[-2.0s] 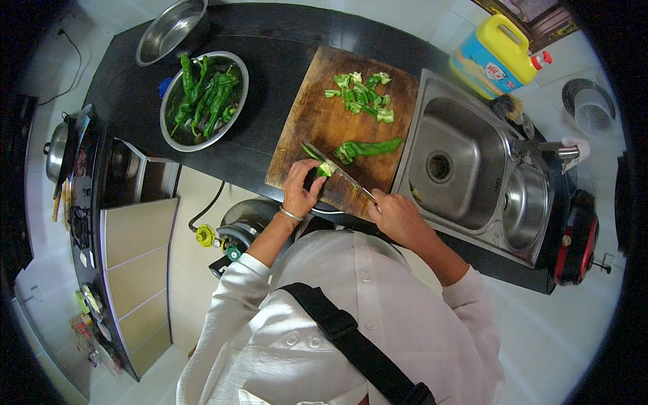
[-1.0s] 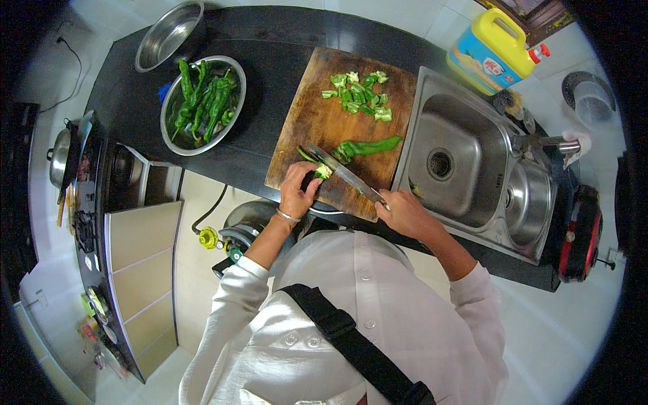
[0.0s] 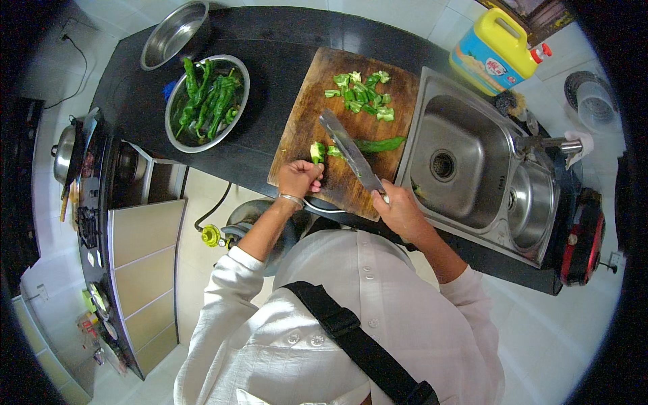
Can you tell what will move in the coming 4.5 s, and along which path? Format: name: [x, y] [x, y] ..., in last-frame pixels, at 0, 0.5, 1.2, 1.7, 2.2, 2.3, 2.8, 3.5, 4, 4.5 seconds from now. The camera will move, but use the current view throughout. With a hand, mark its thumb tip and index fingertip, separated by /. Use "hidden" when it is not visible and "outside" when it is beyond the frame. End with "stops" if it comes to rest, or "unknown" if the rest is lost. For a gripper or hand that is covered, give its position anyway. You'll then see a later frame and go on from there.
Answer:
cleaver with white handle: [354, 158] [339, 140] [332, 139] [336, 137] [329, 139] [331, 139] [326, 137] [288, 128] [296, 128] [318, 116]
green pepper stem end with core: [318, 154] [325, 159] [323, 158] [320, 156] [316, 158] [317, 158] [316, 159] [282, 152] [288, 155] hidden
left hand: [322, 166]/[318, 173] [335, 171]/[331, 178] [329, 169]/[330, 179] [326, 166]/[329, 174] [322, 168]/[327, 175] [322, 168]/[327, 175] [319, 170]/[319, 178] [287, 162]/[290, 166] [293, 167]/[295, 168] [314, 181]/[320, 186]
right hand: [373, 194]/[380, 194] [348, 176]/[351, 177] [339, 172]/[343, 172] [337, 169]/[338, 172] [335, 168]/[335, 174] [336, 168]/[336, 174] [331, 166]/[331, 172] [293, 155]/[296, 162] [302, 156]/[304, 161] [327, 145]/[327, 150]

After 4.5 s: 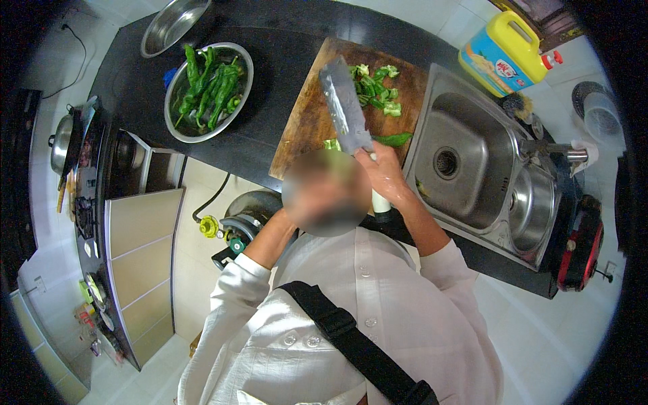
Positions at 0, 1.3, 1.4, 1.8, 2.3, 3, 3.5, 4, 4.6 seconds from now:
cleaver with white handle: [350, 117] [379, 138] [372, 156] [367, 155] [364, 151] [403, 123] [466, 127] [375, 180] [380, 142]
long green pepper piece: [390, 141] [390, 141] [390, 141] [390, 141] [390, 141] [377, 142] [380, 109] [276, 127] [351, 159]
left hand: [340, 184]/[345, 189] [391, 221]/[389, 218] [378, 211]/[373, 210] [355, 184]/[350, 183] [352, 163]/[342, 146] [376, 157]/[376, 140] [386, 132]/[387, 120] [292, 139]/[287, 133] [350, 181]/[357, 168]
right hand: [360, 149]/[357, 153] [401, 193]/[407, 194] [391, 195]/[398, 196] [385, 192]/[392, 190] [377, 185]/[384, 183] [407, 167]/[409, 168] [451, 170]/[447, 177] [410, 200]/[413, 193] [406, 176]/[415, 175]

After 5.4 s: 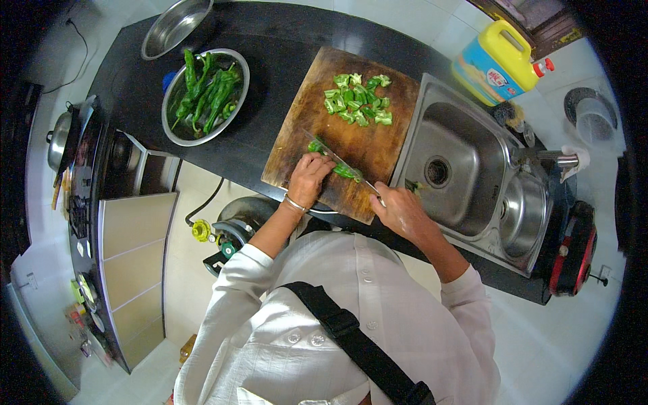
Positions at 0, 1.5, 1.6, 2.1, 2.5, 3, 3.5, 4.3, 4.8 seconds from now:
cleaver with white handle: [345, 167] [344, 169] [338, 163] [353, 172] [377, 179] [382, 170] [355, 168] [342, 159] [318, 143]
long green pepper piece: [335, 163] [338, 161] [338, 159] [340, 162] [336, 160] [336, 153] [333, 153] [322, 160] [324, 164]
left hand: [324, 174]/[333, 163] [326, 174]/[334, 165] [326, 173]/[333, 164] [318, 173]/[329, 163] [319, 168]/[315, 161] [334, 168]/[330, 151] [330, 164]/[328, 150] [328, 170]/[316, 151] [327, 169]/[321, 156]
right hand: [372, 198]/[379, 195] [368, 200]/[374, 199] [364, 193]/[368, 192] [378, 205]/[383, 203] [399, 218]/[405, 218] [401, 212]/[405, 209] [379, 200]/[385, 198] [363, 188]/[370, 186] [345, 174]/[351, 174]

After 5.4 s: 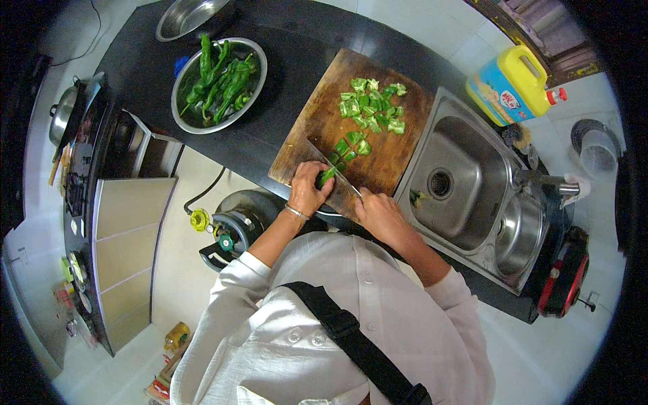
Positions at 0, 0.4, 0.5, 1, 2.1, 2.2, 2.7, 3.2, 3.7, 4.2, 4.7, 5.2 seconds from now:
cleaver with white handle: [332, 171] [340, 156] [337, 165] [338, 179] [334, 186] [324, 180] [333, 192] [373, 124] [365, 117] [378, 119] [385, 123] [382, 134]
long green pepper piece: [327, 176] [326, 176] [327, 175] [329, 184] [328, 187] [328, 187] [341, 171] hidden hidden hidden hidden hidden
long green pepper with curled stem: hidden hidden hidden hidden [236, 83] [236, 83] [236, 83] [236, 83] [230, 70] [249, 61] [335, 149] [346, 154]
left hand: [331, 180]/[325, 167] [322, 190]/[314, 176] [321, 188]/[317, 179] [318, 184]/[318, 179] [318, 186]/[319, 182] [317, 186]/[319, 182] [283, 161]/[280, 149] [266, 147]/[264, 135] [228, 94]/[223, 81] [250, 73]/[246, 53] [326, 152]/[330, 129] [321, 147]/[326, 126]
right hand: [356, 201]/[363, 200] [363, 192]/[370, 193] [363, 201]/[371, 201] [364, 213]/[372, 213] [358, 214]/[365, 213] [350, 208]/[356, 207] [370, 211]/[377, 210] [401, 151]/[404, 149] [395, 152]/[400, 146] [400, 152]/[405, 149] [399, 161]/[404, 159] [397, 179]/[403, 181]

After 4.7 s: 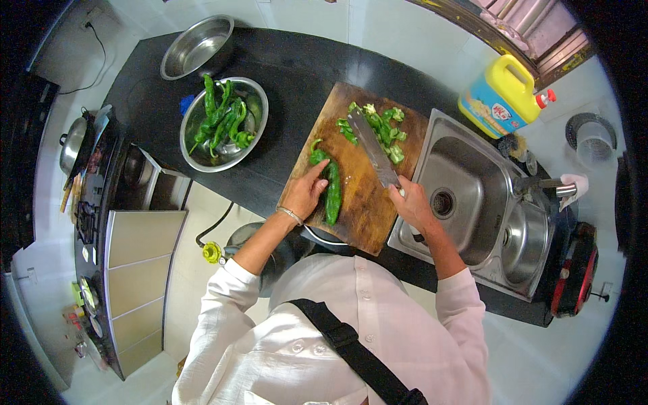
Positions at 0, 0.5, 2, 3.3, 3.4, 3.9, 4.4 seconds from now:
cleaver with white handle: [376, 154] [372, 166] [348, 188] [365, 189] [362, 191] [356, 211] [352, 207]
long green pepper with curled stem: [332, 183] [343, 186] [360, 175] [342, 199] stops
green pepper top with curled stem: hidden hidden [300, 174] [330, 146] stops
left hand: [323, 187]/[325, 166] [319, 182]/[321, 163] [310, 176]/[302, 168] [336, 207]/[342, 196] [337, 207]/[340, 197] [334, 207]/[337, 200] [336, 206]/[338, 202]
right hand: [392, 188]/[397, 186] [390, 207]/[396, 207] [370, 217]/[374, 217] [385, 227]/[392, 226] [383, 228]/[389, 225] [382, 244]/[391, 243] [375, 239]/[382, 238]

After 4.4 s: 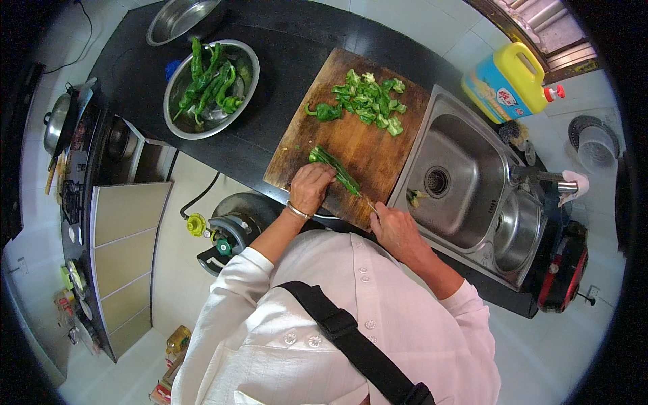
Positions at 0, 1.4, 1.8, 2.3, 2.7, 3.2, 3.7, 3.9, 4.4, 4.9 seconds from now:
cleaver with white handle: [349, 180] [398, 187] [403, 208] [372, 179] [369, 171] [368, 169] [345, 171] [350, 168] [343, 189] [347, 164]
long green pepper with curled stem: [336, 170] [343, 171] [359, 169] [345, 161] [354, 167] [351, 172] [351, 176] [343, 183] [339, 181] [341, 177]
left hand: [331, 178]/[334, 173] [341, 184]/[324, 167] [368, 193]/[351, 163] [334, 180]/[331, 162] [341, 185]/[343, 173] [336, 189]/[338, 176] [339, 190]/[339, 176] [340, 194]/[333, 174] [333, 194]/[326, 181] [312, 174]/[304, 162]
right hand: [373, 216]/[381, 216] [414, 234]/[420, 234] [417, 246]/[421, 246] [395, 213]/[401, 212] [398, 203]/[401, 203] [391, 200]/[395, 199] [373, 202]/[378, 201] [376, 202]/[383, 202] [375, 222]/[380, 221] [376, 202]/[383, 201]

